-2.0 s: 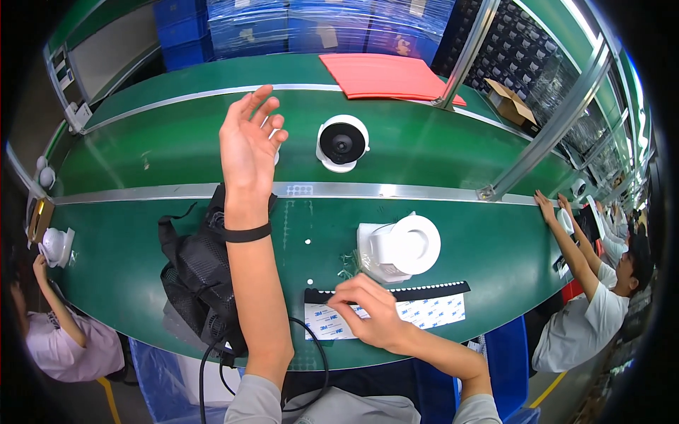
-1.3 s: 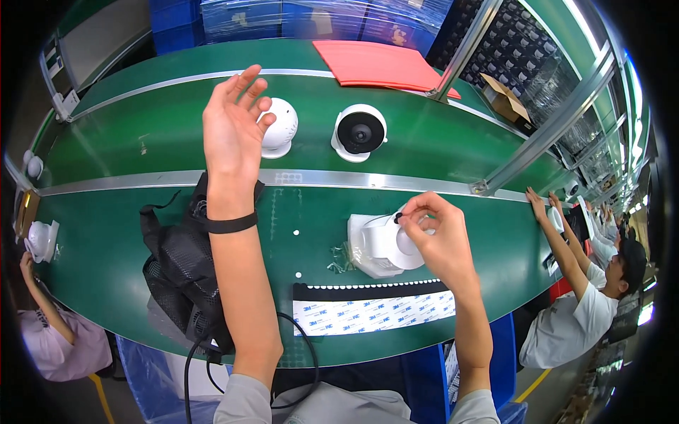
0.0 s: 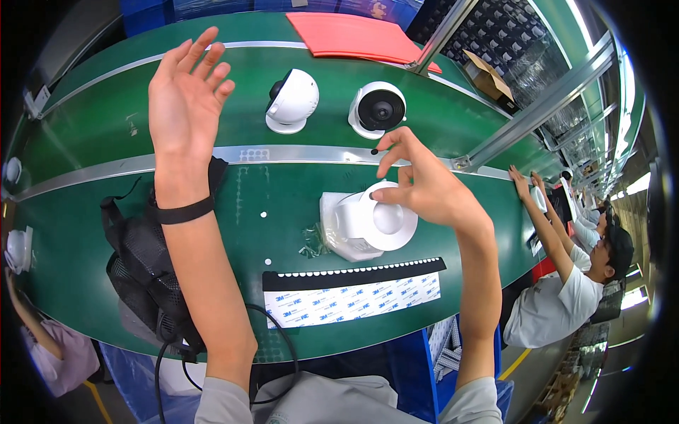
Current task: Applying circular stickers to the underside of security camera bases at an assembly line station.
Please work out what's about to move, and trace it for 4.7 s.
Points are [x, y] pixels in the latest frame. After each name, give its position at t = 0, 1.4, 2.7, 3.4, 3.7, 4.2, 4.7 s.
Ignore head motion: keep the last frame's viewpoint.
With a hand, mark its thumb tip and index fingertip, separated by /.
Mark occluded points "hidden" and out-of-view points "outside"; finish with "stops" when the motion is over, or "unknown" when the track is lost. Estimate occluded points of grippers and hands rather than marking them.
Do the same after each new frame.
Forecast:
round black sticker: [375, 152] [401, 207] hidden [392, 205] stops
black and white 3M sticker sheet: [355, 295] [355, 295] [355, 295] [354, 295] [353, 295] [352, 293] [342, 284]
left hand: [187, 43]/[214, 33] [197, 37]/[230, 29] [197, 40]/[228, 32] stops
right hand: [376, 192]/[382, 151] [409, 209]/[411, 206] [393, 203]/[401, 208] [282, 281]/[277, 272] [276, 277]/[270, 268] [291, 288]/[276, 276] [302, 296]/[304, 288]

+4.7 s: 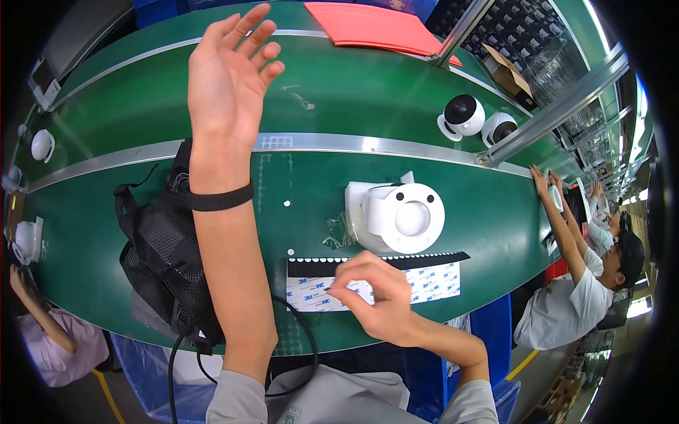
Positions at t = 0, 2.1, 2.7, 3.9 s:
right hand: [330, 290]/[333, 282] [397, 235]/[397, 200] [426, 239]/[428, 237] [424, 246]/[425, 240]

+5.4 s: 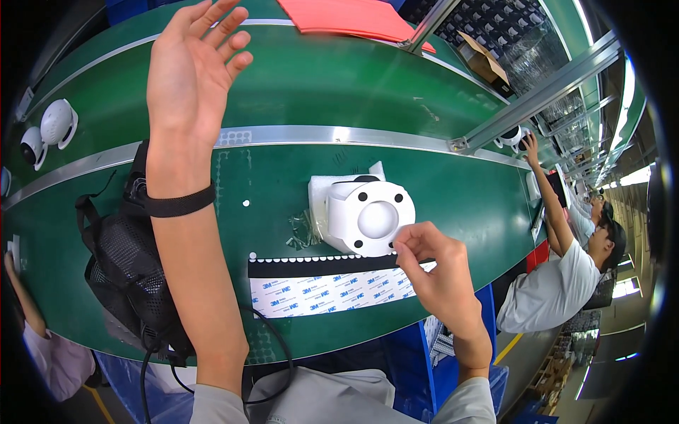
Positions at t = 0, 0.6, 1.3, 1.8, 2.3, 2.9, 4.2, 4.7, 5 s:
white security camera with black face: [371, 217] [371, 217] [371, 217] [368, 221] [388, 151] [368, 81] [563, 106] stops
left hand: [201, 7]/outside [196, 10]/[226, 4] [199, 10]/[230, 5] [203, 9]/[238, 6] [190, 12]/[223, 9] [211, 13]/[244, 12] [525, 129]/[473, 74] [488, 165]/[477, 124] [476, 146]/[478, 124]
right hand: [397, 247]/[398, 240] [395, 247]/[402, 241] [393, 249]/[389, 239] [362, 199]/[361, 188] [403, 126]/[403, 133] [370, 109]/[370, 108] [505, 204]/[517, 140] [483, 185]/[490, 159] [482, 167]/[483, 147]

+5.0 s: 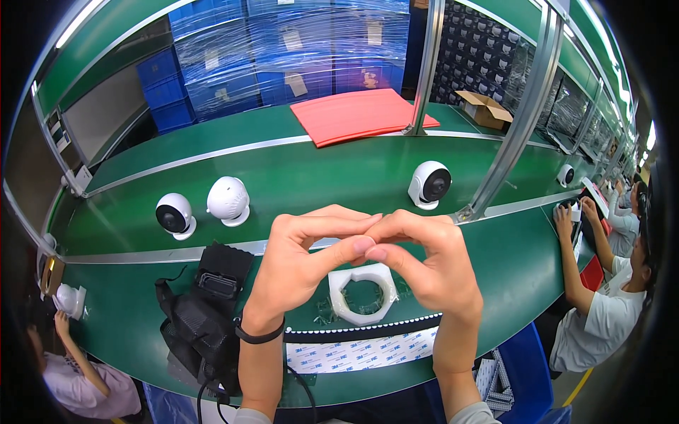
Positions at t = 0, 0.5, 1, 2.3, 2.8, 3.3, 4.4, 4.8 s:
left hand: [364, 244]/[376, 226] [355, 214]/[360, 200] [345, 206]/[349, 195] [336, 203]/[332, 200] [330, 199]/[325, 201] stops
right hand: [366, 256]/[367, 244] [355, 220]/[348, 220] [351, 211]/[345, 207] [343, 211]/[346, 209] [340, 211]/[343, 202] [342, 211]/[345, 203] stops

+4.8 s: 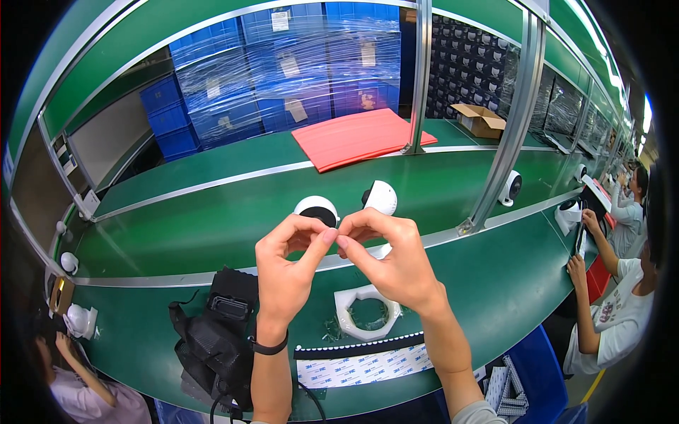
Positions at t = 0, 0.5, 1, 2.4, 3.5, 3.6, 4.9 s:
left hand: [331, 230]/[326, 231] [331, 231]/[327, 232] [331, 232]/[325, 236] [349, 294]/[345, 288] [374, 345]/[369, 342] [373, 345]/[368, 342] [355, 335]/[360, 331]
right hand: [339, 240]/[341, 233] [339, 241]/[341, 234] [338, 246]/[341, 237] [355, 305]/[351, 293] [375, 359]/[358, 340] [375, 358]/[356, 338] [354, 336]/[333, 325]

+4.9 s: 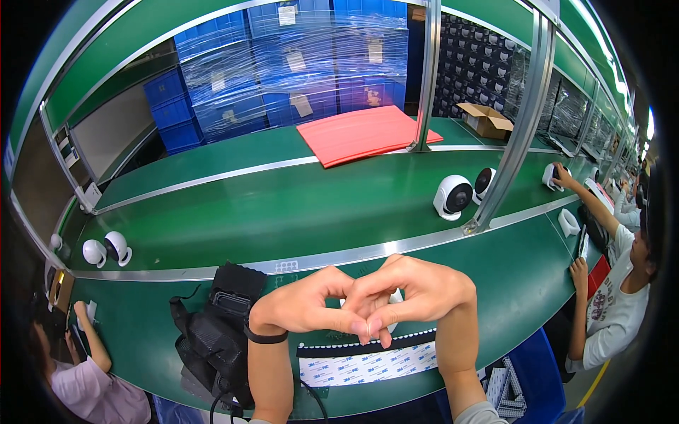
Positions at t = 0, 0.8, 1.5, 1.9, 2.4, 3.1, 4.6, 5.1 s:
left hand: [365, 334]/[369, 329] [363, 323]/[366, 322] [361, 330]/[364, 324] [365, 348]/[370, 340] [355, 356]/[361, 344] [367, 308]/[355, 300] [348, 350]/[366, 320] [354, 350]/[367, 324]
right hand: [364, 334]/[342, 323] [359, 326]/[342, 321] [358, 332]/[343, 320] [369, 350]/[347, 335] [365, 357]/[352, 340] [346, 308]/[344, 305] [359, 348]/[329, 321] [359, 348]/[329, 319]

